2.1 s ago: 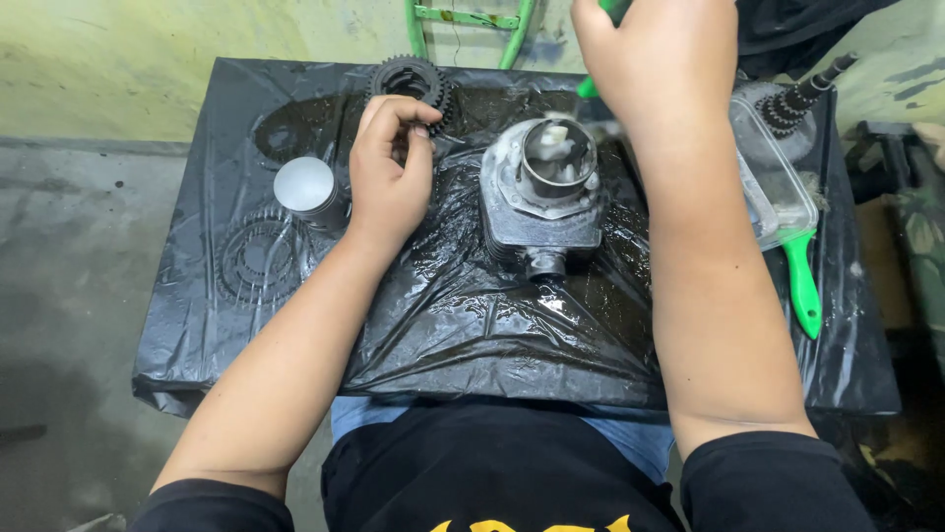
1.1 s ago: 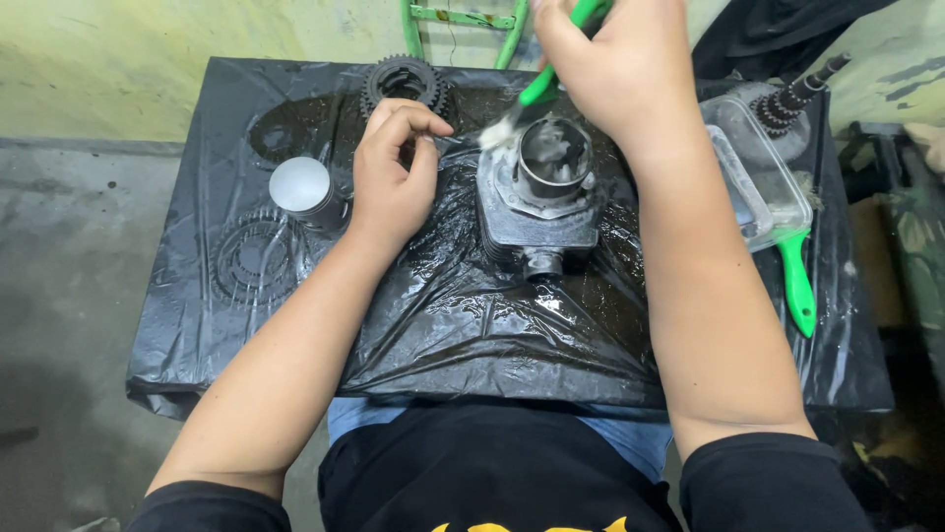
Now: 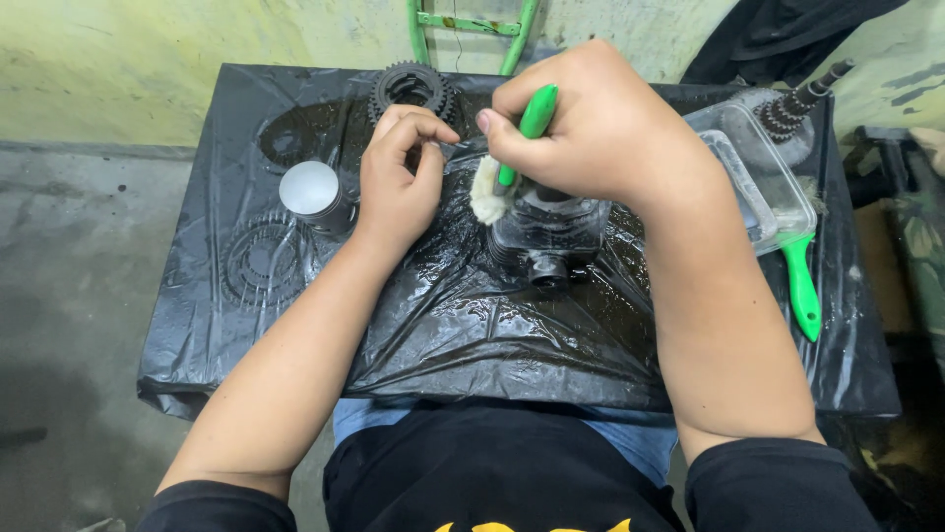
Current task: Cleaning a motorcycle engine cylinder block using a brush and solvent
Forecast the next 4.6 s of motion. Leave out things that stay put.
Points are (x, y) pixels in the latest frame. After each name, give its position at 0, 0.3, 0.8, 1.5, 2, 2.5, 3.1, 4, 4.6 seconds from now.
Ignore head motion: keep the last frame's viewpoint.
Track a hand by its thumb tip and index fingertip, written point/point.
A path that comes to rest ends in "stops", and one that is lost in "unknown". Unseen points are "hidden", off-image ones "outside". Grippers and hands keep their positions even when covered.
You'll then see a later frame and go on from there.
green-handled paintbrush with white bristles: (517, 151) (528, 173) (605, 191) (700, 170) (699, 163) (703, 158) (699, 131) (699, 162) (702, 140)
left hand: (426, 147)/(452, 142) (428, 148)/(453, 144) (431, 150)/(457, 148) (433, 151)/(457, 148) (434, 152)/(458, 149) (434, 151)/(458, 149) (435, 151)/(459, 150) (438, 150)/(462, 149) (440, 157)/(465, 156)
right hand: (491, 126)/(556, 138) (503, 156)/(549, 184) (585, 170)/(594, 193) (698, 130)/(678, 157) (695, 122)/(674, 151) (709, 107)/(683, 147) (723, 90)/(683, 124) (722, 103)/(689, 146) (714, 101)/(685, 136)

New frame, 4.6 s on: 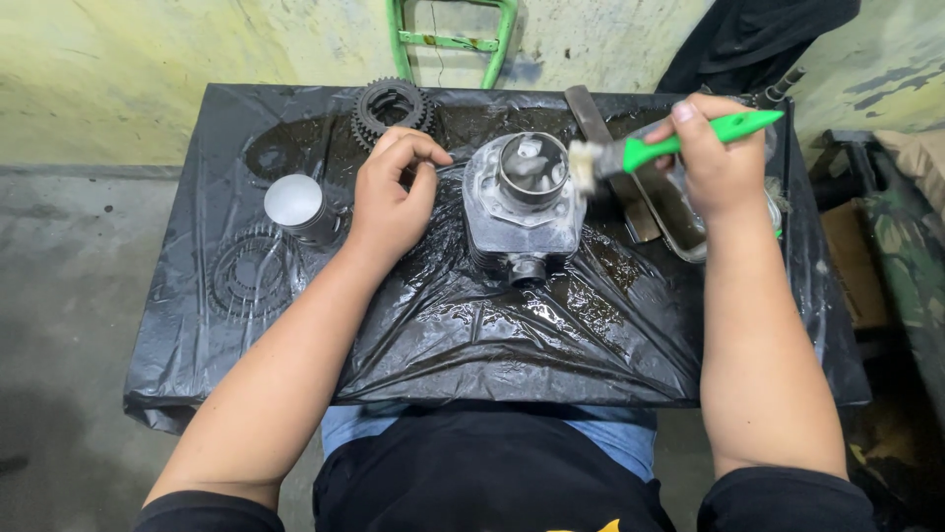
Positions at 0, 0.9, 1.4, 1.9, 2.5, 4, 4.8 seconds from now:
green-handled paintbrush with white bristles: (669, 145) (664, 171) (665, 155) (654, 143) (658, 144) (654, 123) (607, 132)
right hand: (677, 107)/(652, 141) (667, 121)/(643, 163) (673, 109)/(643, 152) (664, 106)/(635, 143) (675, 98)/(640, 140) (681, 93)/(646, 115) (629, 107)/(605, 123)

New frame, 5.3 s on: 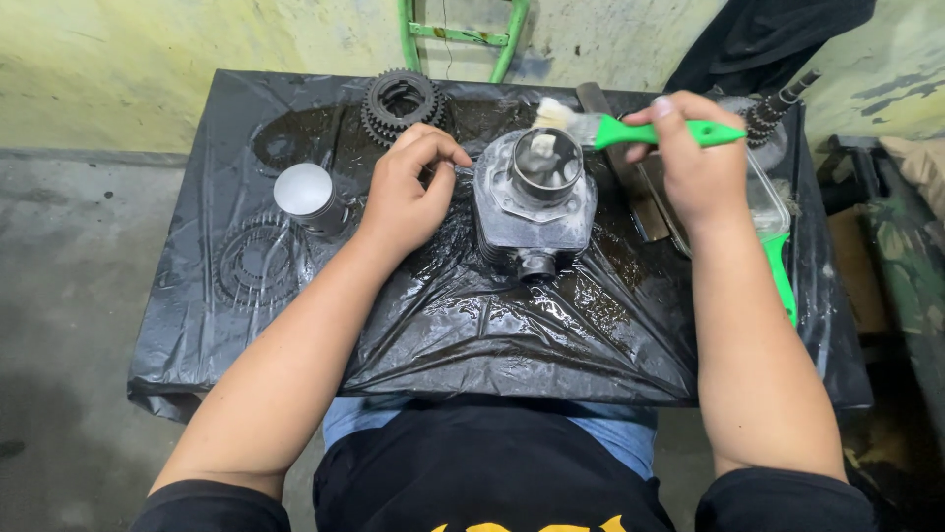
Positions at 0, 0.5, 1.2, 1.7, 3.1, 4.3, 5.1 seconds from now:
green-handled paintbrush with white bristles: (636, 132) (646, 133) (675, 128) (678, 120) (669, 120) (705, 57) (605, 142)
right hand: (663, 99)/(633, 124) (684, 96)/(645, 124) (723, 81)/(674, 121) (737, 78)/(679, 112) (686, 110)/(663, 107) (723, 28)/(712, 40) (632, 118)/(616, 127)

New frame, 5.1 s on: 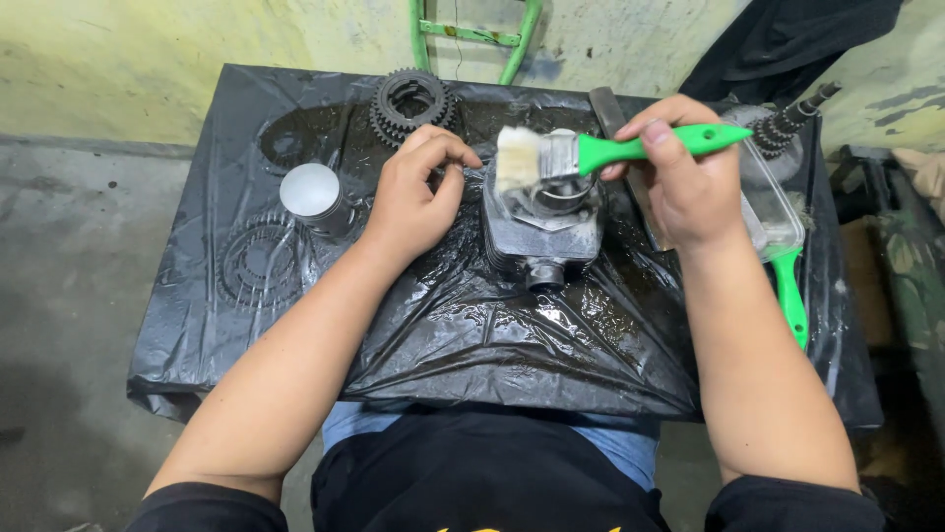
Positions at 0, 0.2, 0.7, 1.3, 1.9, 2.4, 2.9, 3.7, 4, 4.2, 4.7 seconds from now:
green-handled paintbrush with white bristles: (619, 151) (639, 152) (694, 126) (688, 129) (684, 124) (611, 115) (638, 115) (615, 130) (677, 141) (679, 115) (710, 117)
right hand: (648, 128)/(630, 136) (664, 126)/(650, 136) (736, 94)/(718, 107) (719, 95)/(706, 115) (721, 86)/(693, 109) (638, 138)/(628, 100) (739, 92)/(652, 95) (653, 119)/(625, 123) (752, 102)/(678, 132) (757, 94)/(688, 111) (788, 85)/(719, 113)

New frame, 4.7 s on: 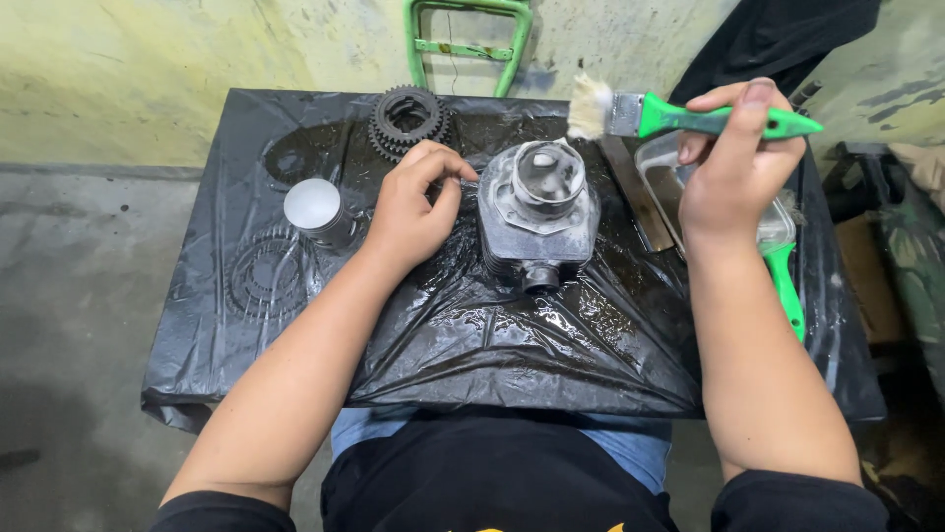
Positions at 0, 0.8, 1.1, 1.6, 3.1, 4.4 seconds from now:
green-handled paintbrush with white bristles: (688, 120) (623, 130) (649, 111) (586, 168) (565, 183) (699, 143)
left hand: (447, 182)/(471, 180) (446, 182)/(471, 181) (448, 181)/(471, 180) (451, 178)/(471, 180) (438, 166)/(458, 158) (442, 172)/(465, 169)
right hand: (759, 87)/(697, 116) (706, 106)/(643, 113) (682, 91)/(651, 103) (616, 179)/(585, 178) (566, 202)/(564, 203) (800, 109)/(733, 141)

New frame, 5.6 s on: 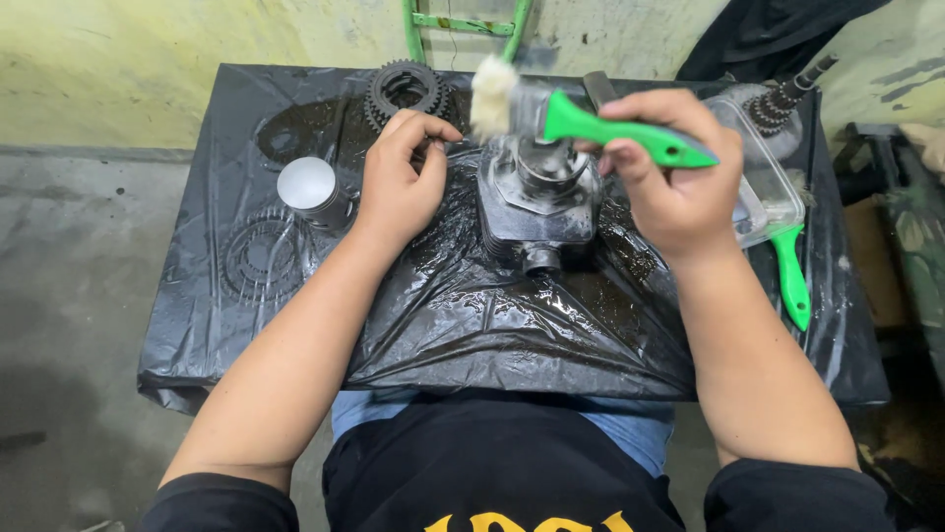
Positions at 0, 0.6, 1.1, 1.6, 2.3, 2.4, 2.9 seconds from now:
green-handled paintbrush with white bristles: (591, 127) (531, 193) (615, 102) (634, 91) (669, 98) (688, 92) (691, 121)
right hand: (614, 145)/(608, 117) (530, 229)/(526, 213) (633, 101)/(636, 94) (671, 76)/(654, 79) (740, 49)/(705, 77) (766, 42)/(724, 72) (744, 57)/(731, 79)

